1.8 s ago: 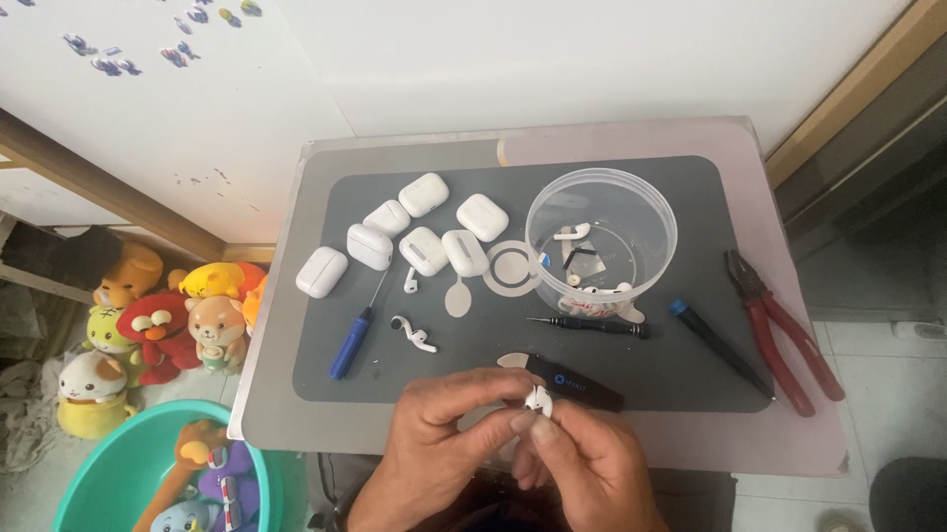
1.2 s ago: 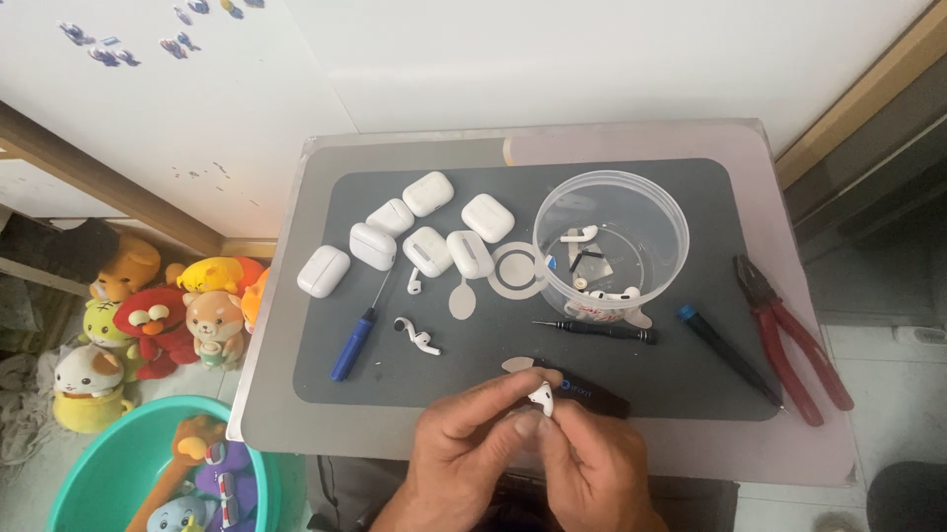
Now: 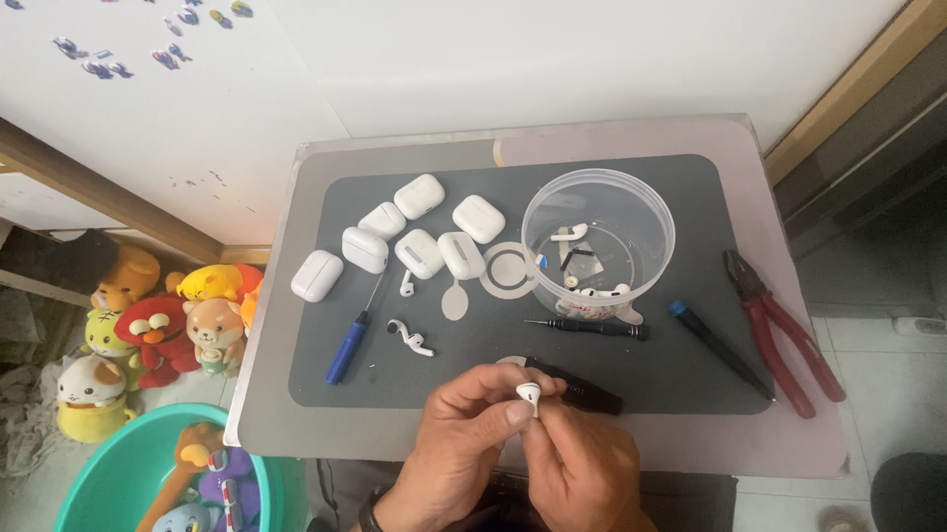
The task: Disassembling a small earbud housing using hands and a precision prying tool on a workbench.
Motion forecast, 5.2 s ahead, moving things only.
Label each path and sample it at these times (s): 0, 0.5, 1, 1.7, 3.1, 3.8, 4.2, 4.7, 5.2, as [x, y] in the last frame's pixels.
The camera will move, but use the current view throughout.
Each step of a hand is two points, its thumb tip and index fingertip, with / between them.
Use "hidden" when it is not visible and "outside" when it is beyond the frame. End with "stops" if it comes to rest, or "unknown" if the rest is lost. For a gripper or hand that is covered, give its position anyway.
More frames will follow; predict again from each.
white wireless earbud: [528, 393] [526, 395] [523, 400] hidden [520, 399] [505, 391] [498, 386] stops
left hand: [531, 410]/[531, 392] [533, 413]/[535, 385] [537, 415]/[523, 371] [526, 389]/[545, 378] [525, 408]/[537, 398] [503, 376]/[500, 403] [504, 398]/[513, 368] [508, 395]/[517, 376] [493, 377]/[503, 381]
right hand: [531, 411]/[523, 412] [529, 411]/[539, 448] [524, 410]/[531, 445] [516, 407]/[544, 449] [520, 427]/[526, 460] [504, 400]/[490, 407] [510, 396]/[495, 416] [517, 401]/[524, 446] [518, 390]/[510, 389]

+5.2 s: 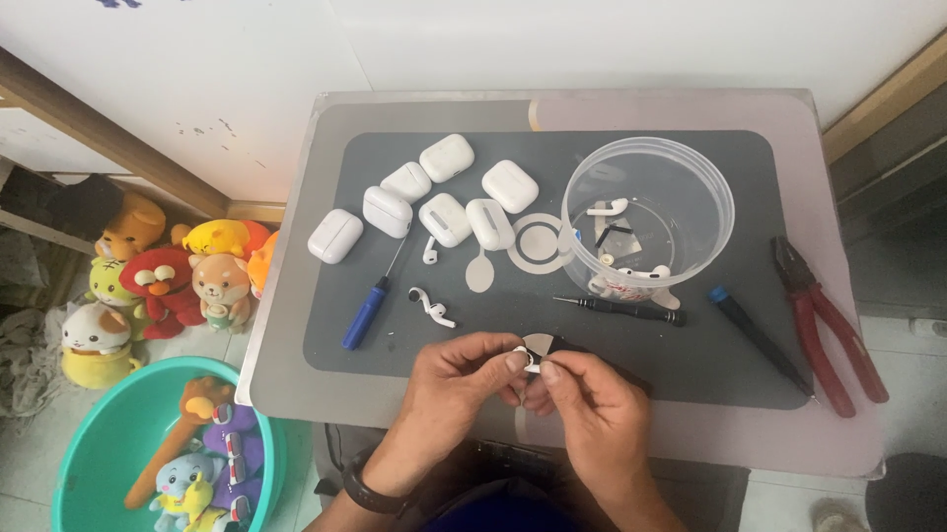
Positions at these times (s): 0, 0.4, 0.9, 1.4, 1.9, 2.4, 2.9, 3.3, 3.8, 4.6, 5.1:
white wireless earbud: [530, 362] [533, 363] [534, 362] [545, 361] [548, 361] [551, 361] [551, 358] [549, 360] [535, 368] stops
left hand: [522, 355]/[531, 359] [521, 372]/[526, 352] [533, 375]/[536, 362] [533, 372]/[553, 346] [549, 365]/[549, 355] [545, 377]/[550, 344] [546, 373]/[547, 347] [545, 367]/[551, 346] [534, 382]/[551, 355] [538, 379]/[544, 354] [541, 378]/[543, 355]
right hand: [547, 370]/[538, 368] [554, 371]/[552, 359] [542, 388]/[545, 377] [542, 389]/[544, 363] [546, 377]/[538, 341] [554, 380]/[537, 341] [556, 374]/[535, 342] [554, 376]/[534, 342] [545, 380]/[521, 388] [554, 376]/[518, 354] [550, 381]/[528, 354]

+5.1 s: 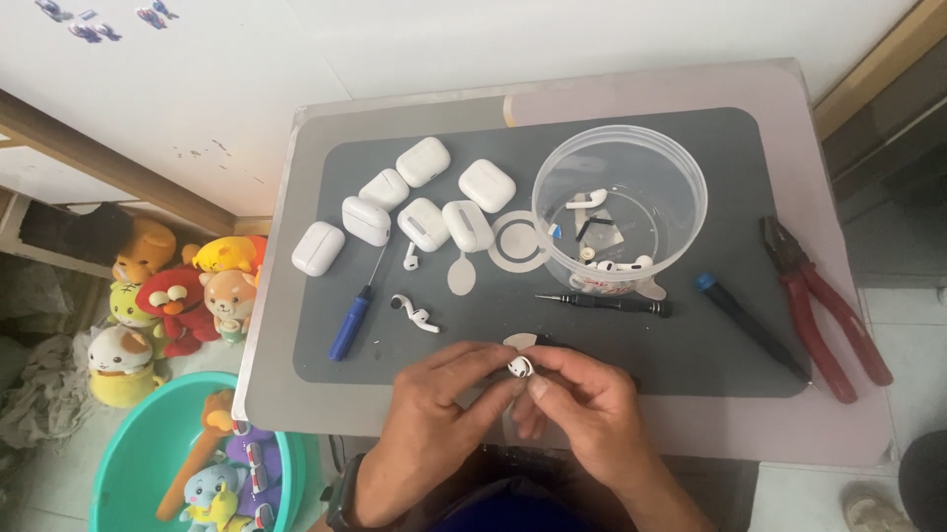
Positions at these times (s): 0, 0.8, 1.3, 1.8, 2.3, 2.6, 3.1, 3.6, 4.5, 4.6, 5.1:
left hand: [518, 381]/[521, 357] [522, 383]/[521, 367] [516, 361]/[528, 344] [515, 358]/[523, 359] [518, 385]/[539, 357] [511, 367]/[521, 350] [514, 381]/[526, 367] [526, 390]/[532, 389] [522, 390]/[533, 376] [521, 398]/[531, 360] [534, 395]/[531, 358]
right hand: [533, 382]/[512, 356] [531, 384]/[506, 356] [535, 370]/[506, 350] [530, 369]/[504, 363] [533, 372]/[520, 393] [535, 357]/[511, 371] [532, 372]/[518, 364] [533, 376]/[517, 373] [537, 377]/[521, 374] [540, 373]/[521, 374] [542, 369]/[526, 380]

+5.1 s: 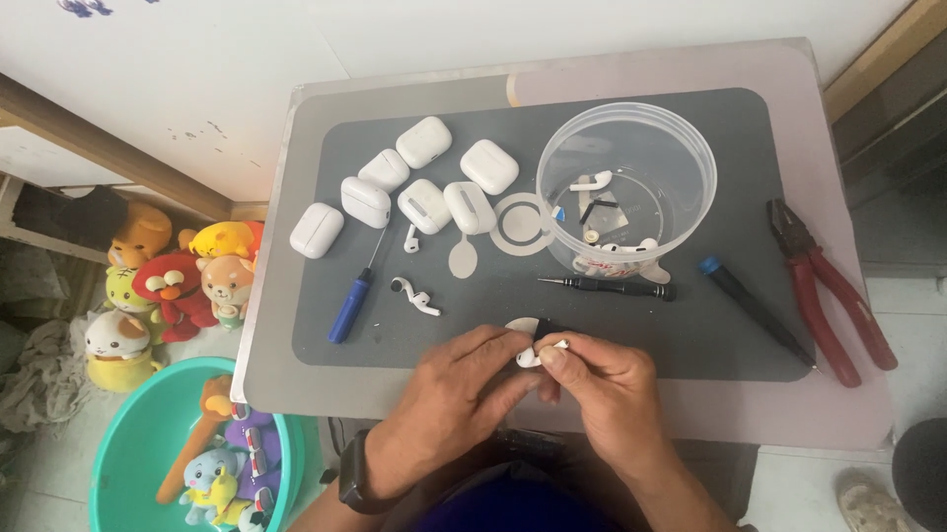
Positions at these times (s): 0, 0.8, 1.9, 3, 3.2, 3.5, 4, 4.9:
left hand: [536, 377]/[533, 341] [541, 369]/[528, 342] [537, 372]/[544, 341] [537, 364]/[535, 330] [534, 373]/[540, 333] [533, 362]/[553, 337] [527, 363]/[550, 337] [536, 373]/[538, 338]

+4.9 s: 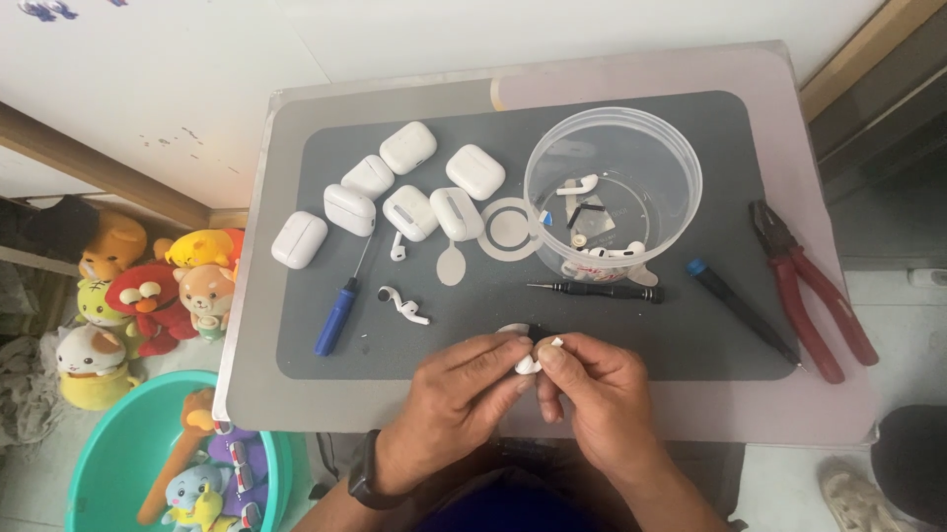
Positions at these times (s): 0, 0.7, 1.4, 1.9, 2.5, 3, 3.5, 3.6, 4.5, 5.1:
white wireless earbud: [528, 365] [538, 357] [535, 354] [523, 359] [513, 367] [518, 364] [527, 362] [527, 364] [534, 377] [522, 394]
left hand: [526, 380]/[527, 345] [540, 363]/[534, 336] [538, 360]/[528, 336] [514, 375]/[528, 346] [508, 380]/[510, 353] [499, 376]/[510, 359] [511, 373]/[516, 362] [507, 372]/[513, 367] [527, 389]/[521, 369] [523, 407]/[533, 381]
right hand: [547, 352]/[531, 369] [552, 337]/[568, 385] [553, 337]/[544, 360] [535, 368]/[527, 350] [525, 403]/[523, 365] [529, 379]/[519, 345] [536, 378]/[529, 347] [536, 379]/[526, 350] [546, 395]/[537, 357] [538, 400]/[514, 384]

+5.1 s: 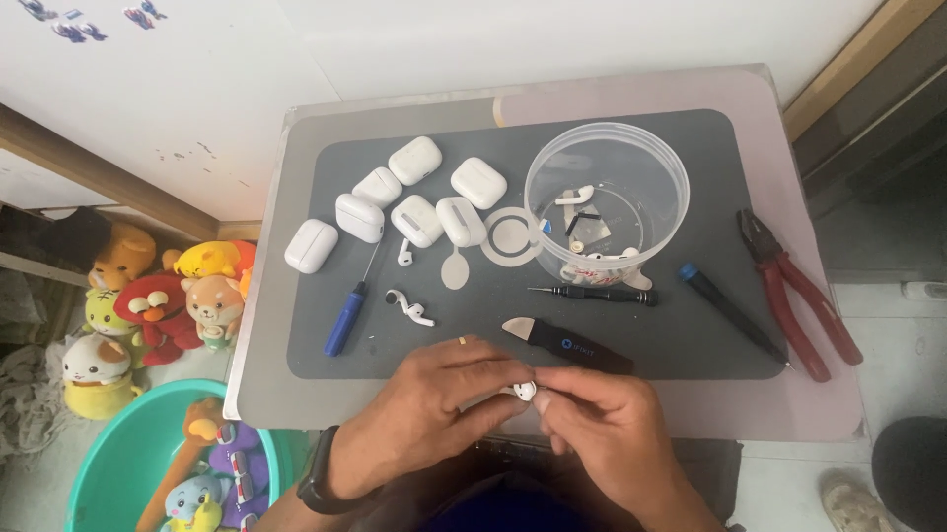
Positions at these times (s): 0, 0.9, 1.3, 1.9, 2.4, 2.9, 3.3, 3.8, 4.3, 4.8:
white wireless earbud: [525, 390] [530, 404] [538, 424] [543, 423] [554, 422] [541, 416] [537, 399] [535, 394] [524, 400] [524, 397]
left hand: [527, 400]/[537, 376] [527, 416]/[531, 389] [541, 435]/[543, 406] [549, 437]/[550, 409] [540, 443]/[549, 408] [533, 426]/[538, 412] [535, 412]/[535, 396] [538, 410]/[530, 388] [521, 414]/[518, 382] [517, 401]/[526, 377]
right hand: [541, 398]/[517, 383] [521, 420]/[521, 390] [543, 425]/[511, 417] [549, 416]/[507, 415] [551, 430]/[553, 404] [544, 425]/[550, 398] [545, 409]/[549, 390] [570, 396]/[550, 385] [548, 397]/[536, 392] [541, 406]/[532, 388]

